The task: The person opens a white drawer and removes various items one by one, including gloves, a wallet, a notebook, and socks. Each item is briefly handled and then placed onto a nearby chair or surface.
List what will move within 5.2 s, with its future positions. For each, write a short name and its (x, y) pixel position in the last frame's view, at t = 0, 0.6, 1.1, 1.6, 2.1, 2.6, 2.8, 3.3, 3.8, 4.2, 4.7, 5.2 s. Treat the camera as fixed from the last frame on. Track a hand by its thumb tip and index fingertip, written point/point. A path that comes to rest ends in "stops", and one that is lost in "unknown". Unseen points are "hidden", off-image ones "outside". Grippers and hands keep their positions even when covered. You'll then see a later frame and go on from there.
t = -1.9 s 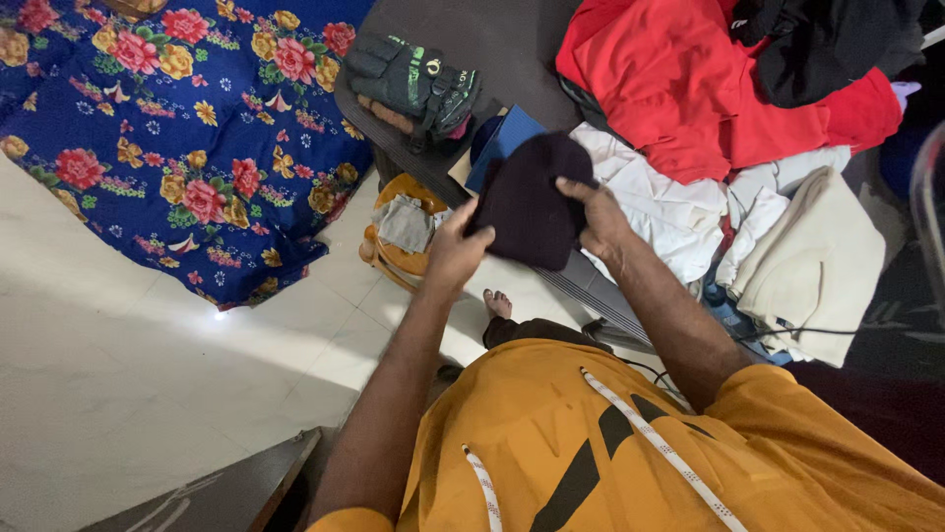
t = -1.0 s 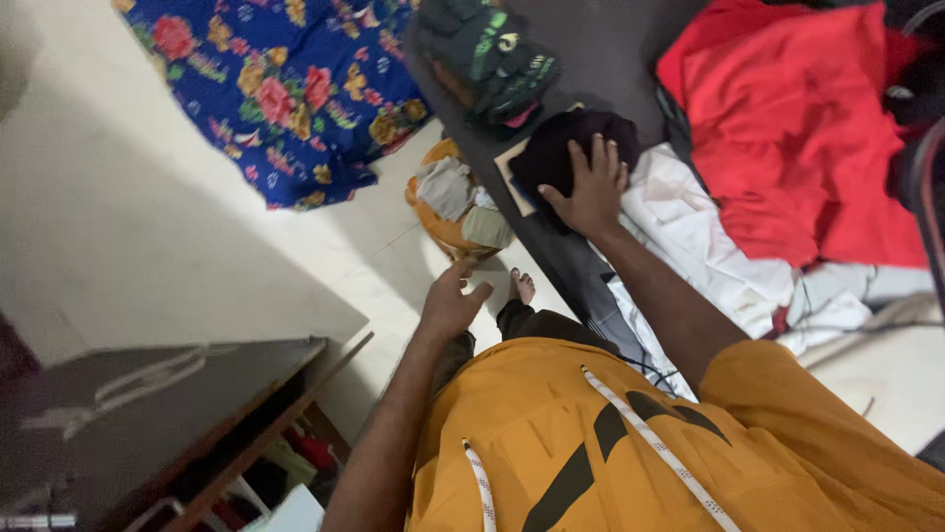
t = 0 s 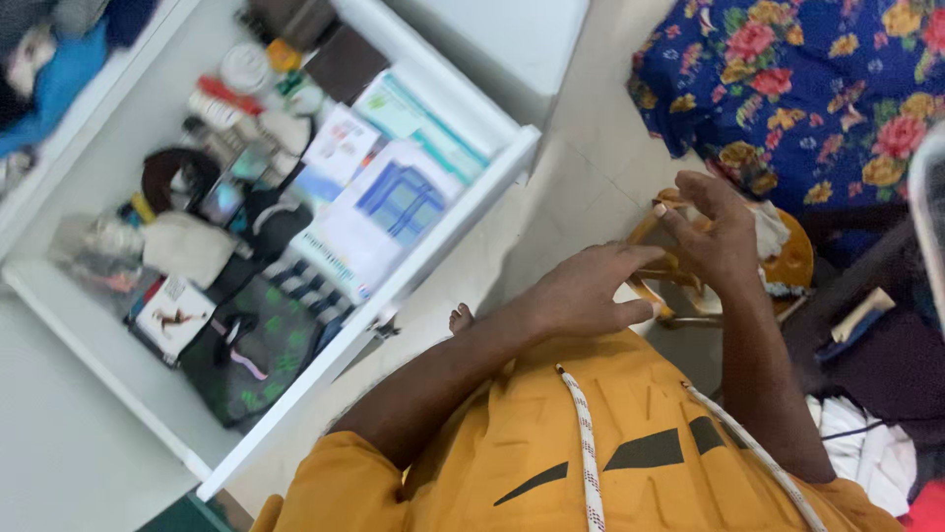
blue plaid handkerchief: (400, 202) (400, 202) (429, 192) (395, 176) (446, 206) (596, 239) (669, 246) (856, 282) outside outside outside outside
left hand: (648, 314)/(659, 254) (378, 288)/(358, 241) (376, 286)/(356, 243) (395, 236)/(369, 211) (436, 221)/(438, 188) (560, 246)/(577, 220) (593, 225)/(594, 210) (819, 237)/(818, 224) outside (933, 291)/(931, 272) (916, 278)/(899, 243) (743, 241)/(721, 196)
right hand: (659, 210)/(681, 178) (419, 201)/(426, 147) (442, 218)/(459, 149) (401, 189)/(408, 167) (427, 227)/(437, 149) (611, 242)/(622, 191) (678, 255)/(687, 237) (857, 291)/(859, 268) outside outside outside (784, 164)/(804, 139)

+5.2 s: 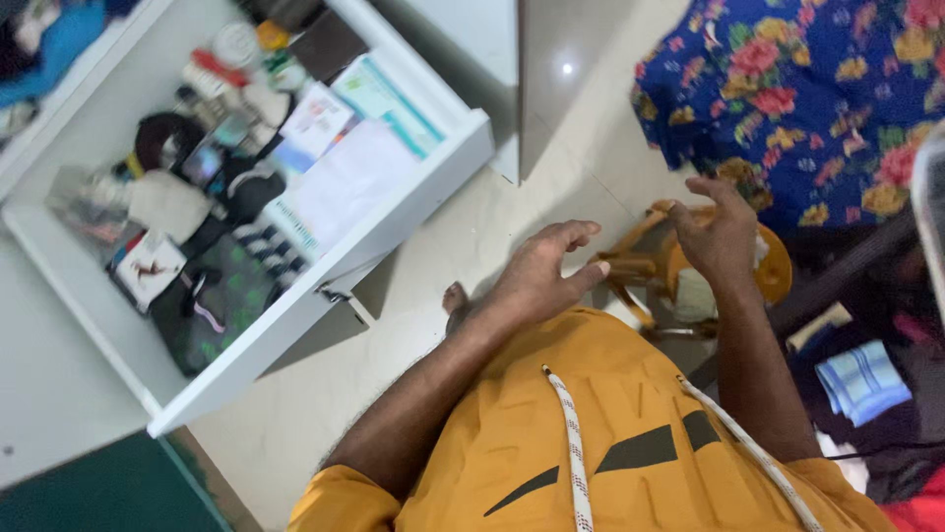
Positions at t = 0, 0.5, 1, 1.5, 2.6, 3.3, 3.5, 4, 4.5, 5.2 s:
black balaclava with green logos: (217, 303) (217, 303) (217, 303) (220, 322) (251, 263) (393, 227) (452, 230) (625, 279) (747, 316) outside
left hand: (602, 272)/(592, 231) (314, 282)/(297, 239) (198, 344)/(176, 333) (217, 344)/(189, 332) (199, 271)/(248, 244) (336, 239)/(386, 230) (413, 247)/(459, 248) (604, 280)/(641, 277) (741, 314)/(726, 304) (794, 408)/(789, 373)
right hand: (673, 205)/(691, 184) (379, 190)/(385, 160) (233, 300)/(233, 258) (229, 304)/(227, 289) (161, 206)/(147, 137) (453, 280)/(511, 162) (425, 369)/(463, 249) (699, 309)/(675, 271) (799, 372)/(811, 329) outside

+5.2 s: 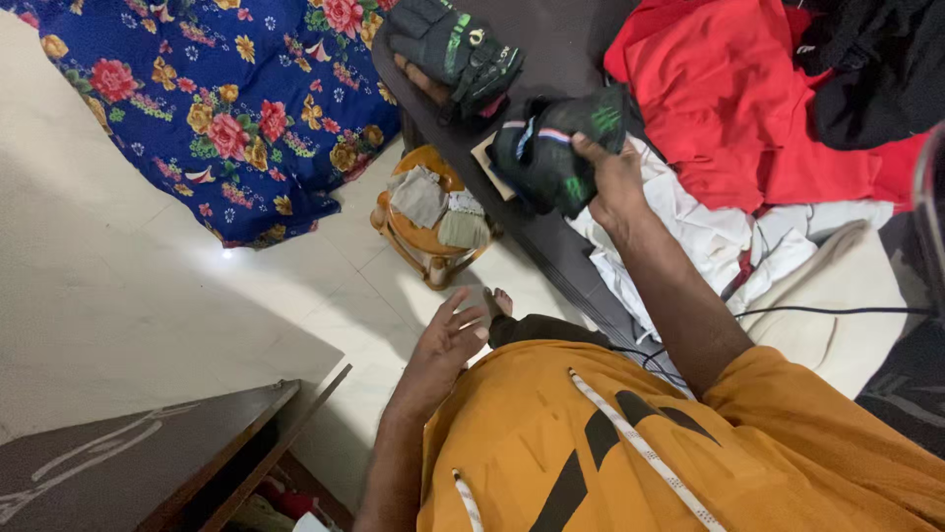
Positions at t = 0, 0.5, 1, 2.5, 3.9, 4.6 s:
black balaclava with green logos: (564, 151) (558, 124) (537, 150) stops
left hand: (483, 332)/(464, 292) (477, 304)/(458, 277) (470, 311)/(445, 283) outside outside outside
right hand: (577, 137)/(583, 119) (573, 153)/(584, 143) (560, 165)/(612, 126) outside outside outside

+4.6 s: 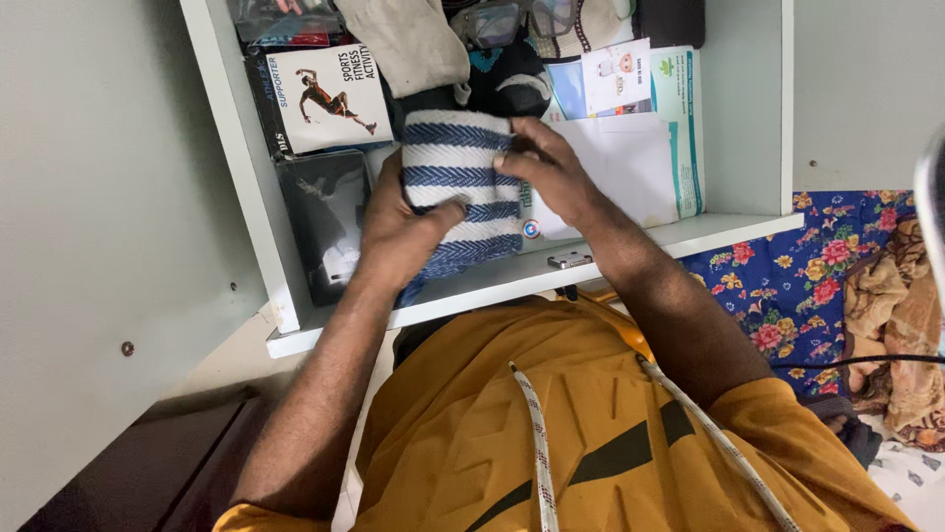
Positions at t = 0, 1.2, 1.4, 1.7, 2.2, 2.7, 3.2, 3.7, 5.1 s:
blue and white striped towel: (461, 192) (507, 192) (574, 216) (676, 287) (746, 415) (778, 455) (796, 464) (792, 489) (767, 496)
left hand: (460, 203)/(431, 144) (493, 219)/(477, 143) (557, 237)/(553, 153) (653, 294)/(666, 229) (747, 419)/(756, 378) (790, 458)/(794, 425) (825, 474)/(820, 446) (820, 494)/(818, 469) (764, 480)/(773, 486)
right hand: (499, 164)/(496, 128) (541, 210)/(534, 140) (600, 235)/(600, 161) (692, 322)/(711, 251) (748, 436)/(751, 391) (769, 469)/(776, 440) (774, 475)/(775, 459) (761, 493)/(765, 487) (745, 486)/(760, 517)

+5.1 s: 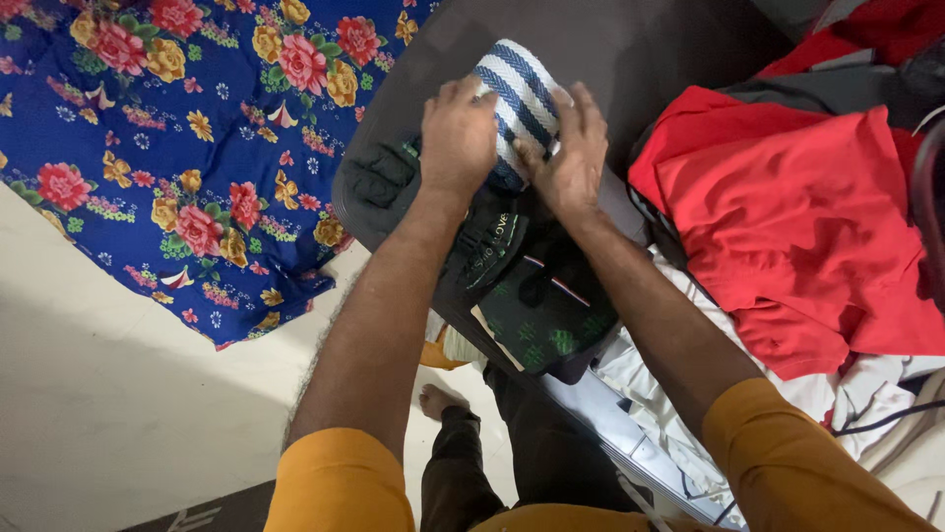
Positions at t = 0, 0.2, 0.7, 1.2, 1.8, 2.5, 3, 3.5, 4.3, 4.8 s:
blue and white striped towel: (512, 103) (502, 96) (533, 147) stops
left hand: (489, 123)/(490, 95) (488, 141)/(496, 124) (458, 341)/(459, 308) (402, 497)/(391, 458) outside outside outside outside outside outside
right hand: (518, 149)/(558, 94) (515, 153)/(522, 113) (484, 267)/(491, 233) (368, 416)/(352, 381) outside outside outside outside outside outside

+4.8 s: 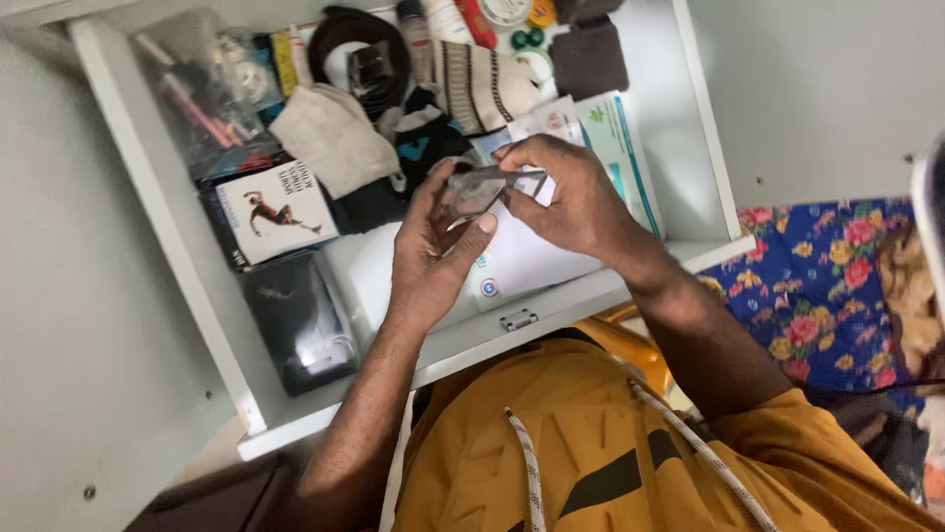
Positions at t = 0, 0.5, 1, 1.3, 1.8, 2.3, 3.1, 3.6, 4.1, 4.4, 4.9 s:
gray-framed eyeglasses: (492, 189) (630, 263) (816, 393) (877, 467) (894, 491) outside (818, 525) (788, 503) outside outside hidden
left hand: (487, 225)/(450, 170) (575, 238)/(590, 233) (737, 329)/(732, 346) (807, 395)/(794, 404) (836, 429)/(820, 434) (844, 428)/(829, 423) (845, 439)/(822, 422) (842, 440)/(819, 419) (855, 448)/(841, 417) (913, 460)/(916, 428) (932, 413)/outside
right hand: (506, 196)/(507, 167) (608, 278)/(623, 252) (751, 388)/(770, 363) (811, 451)/(822, 431) (841, 480)/(845, 470) (859, 531)/outside (792, 507)/(779, 503) (768, 492)/(751, 490) outside (922, 482)/(920, 475) (932, 388)/(934, 345)

